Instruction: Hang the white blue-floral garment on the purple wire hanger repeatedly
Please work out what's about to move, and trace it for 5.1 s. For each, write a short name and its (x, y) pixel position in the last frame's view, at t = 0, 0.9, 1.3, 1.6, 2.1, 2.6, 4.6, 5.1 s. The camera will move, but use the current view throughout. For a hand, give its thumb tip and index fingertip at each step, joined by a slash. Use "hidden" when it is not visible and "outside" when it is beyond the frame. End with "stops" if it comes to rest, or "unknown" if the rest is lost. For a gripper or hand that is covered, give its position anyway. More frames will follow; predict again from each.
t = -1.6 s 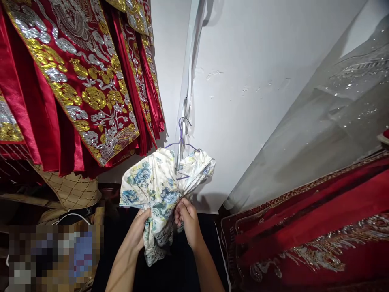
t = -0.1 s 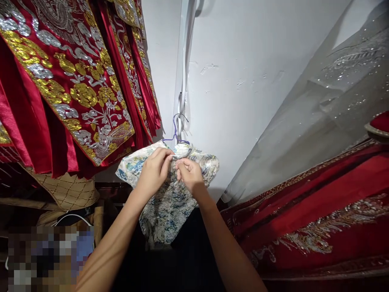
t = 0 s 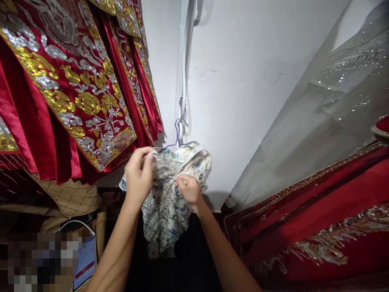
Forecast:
white blue-floral garment: (168, 191) (182, 210) (184, 236) (180, 222) (160, 212) (167, 208) (184, 184) (149, 230)
purple wire hanger: (178, 144) (178, 144) (178, 144) (178, 144) (178, 144) (178, 144) (174, 131) (136, 165)
left hand: (151, 153)/(153, 151) (164, 196)/(164, 197) (189, 207)/(197, 196) (167, 209)/(160, 224) (136, 205)/(134, 202) (138, 185)/(134, 186) (147, 154)/(149, 151) (155, 157)/(155, 158)
right hand: (176, 176)/(177, 185) (184, 232)/(187, 244) (194, 200)/(183, 206) (184, 198)/(182, 200) (191, 184)/(182, 173) (192, 184)/(193, 186) (249, 147)/(221, 145) (188, 189)/(187, 161)

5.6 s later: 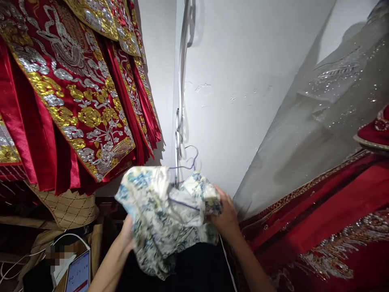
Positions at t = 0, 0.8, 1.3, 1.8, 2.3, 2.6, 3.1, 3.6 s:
white blue-floral garment: (165, 215) (164, 205) (163, 207) (163, 204) (170, 194) (169, 199) (176, 201) (169, 196)
purple wire hanger: (188, 172) (179, 158) stops
left hand: (150, 199)/(164, 202) (159, 219)/(157, 213) (152, 224)/(155, 220) (160, 225)/(144, 213) (179, 232)/(181, 234) (175, 226)/(177, 229) (180, 181)/(182, 176) (118, 193)/(122, 190)
right hand: (208, 208)/(213, 183) (201, 215)/(197, 220) (177, 219)/(175, 227) (183, 226)/(186, 237) (187, 204)/(186, 213) (195, 173)/(194, 179) (185, 180)/(181, 189) (173, 230)/(173, 243)

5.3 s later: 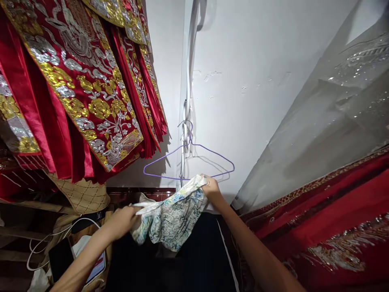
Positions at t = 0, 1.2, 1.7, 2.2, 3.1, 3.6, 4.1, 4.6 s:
white blue-floral garment: (171, 217) (199, 196) (194, 195) (213, 195) (175, 222) (175, 203) (182, 195) (189, 192)
purple wire hanger: (190, 157) (190, 157) (190, 157) (220, 133) (151, 182) (165, 155) (188, 149) (188, 149)
right hand: (201, 184)/(202, 186) (240, 174)/(242, 173) (244, 163)/(231, 161) (250, 199)/(248, 186) (219, 185)/(205, 195) (223, 152)/(214, 158) (239, 170)/(230, 169) (186, 231)/(187, 219)

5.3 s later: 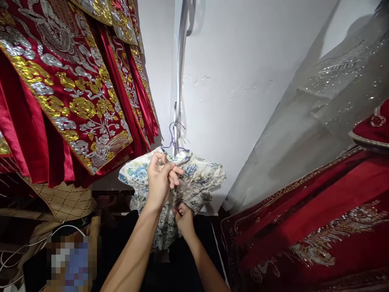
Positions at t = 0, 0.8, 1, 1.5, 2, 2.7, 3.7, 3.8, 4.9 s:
white blue-floral garment: (173, 191) (171, 193) (177, 192) (183, 193) (159, 203) (184, 237) (167, 211) (165, 213) (181, 197)
left hand: (176, 161)/(164, 162) (172, 177)/(164, 179) (175, 197)/(176, 190) (168, 181)/(163, 184) (140, 187)/(134, 194) (179, 227)/(175, 200) (150, 193)/(145, 206) (145, 196)/(140, 206) (141, 155)/(142, 154)
right hand: (172, 209)/(177, 215) (177, 172)/(174, 174) (213, 153)/(210, 155) (240, 182)/(242, 187) unknown

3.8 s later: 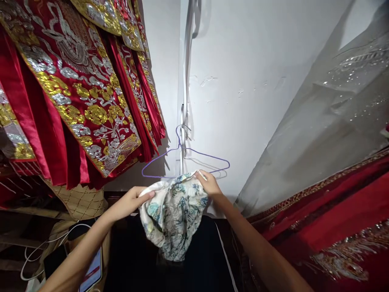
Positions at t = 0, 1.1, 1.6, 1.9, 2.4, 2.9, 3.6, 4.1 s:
white blue-floral garment: (174, 214) (191, 199) (183, 199) (191, 186) (140, 250) (177, 188) (168, 194) (170, 197)
purple wire hanger: (184, 159) (184, 159) (184, 159) (168, 145) (132, 204) (194, 146) (182, 154) (182, 154)
left hand: (154, 197)/(150, 206) (150, 157)/(150, 155) (148, 157)/(148, 162) (151, 162)/(149, 166) (175, 183)/(172, 181) (157, 196)/(162, 195) (170, 221)/(171, 213) (166, 221)/(169, 215)
right hand: (196, 172)/(199, 178) (231, 166)/(229, 171) unknown

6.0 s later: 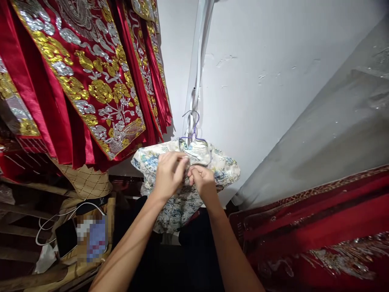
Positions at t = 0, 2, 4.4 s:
white blue-floral garment: (182, 180) (184, 234) (197, 190)
left hand: (184, 159)/(186, 158) (170, 207)/(167, 212) (164, 147)/(167, 152)
right hand: (191, 170)/(189, 178) (185, 224)/(185, 221) unknown

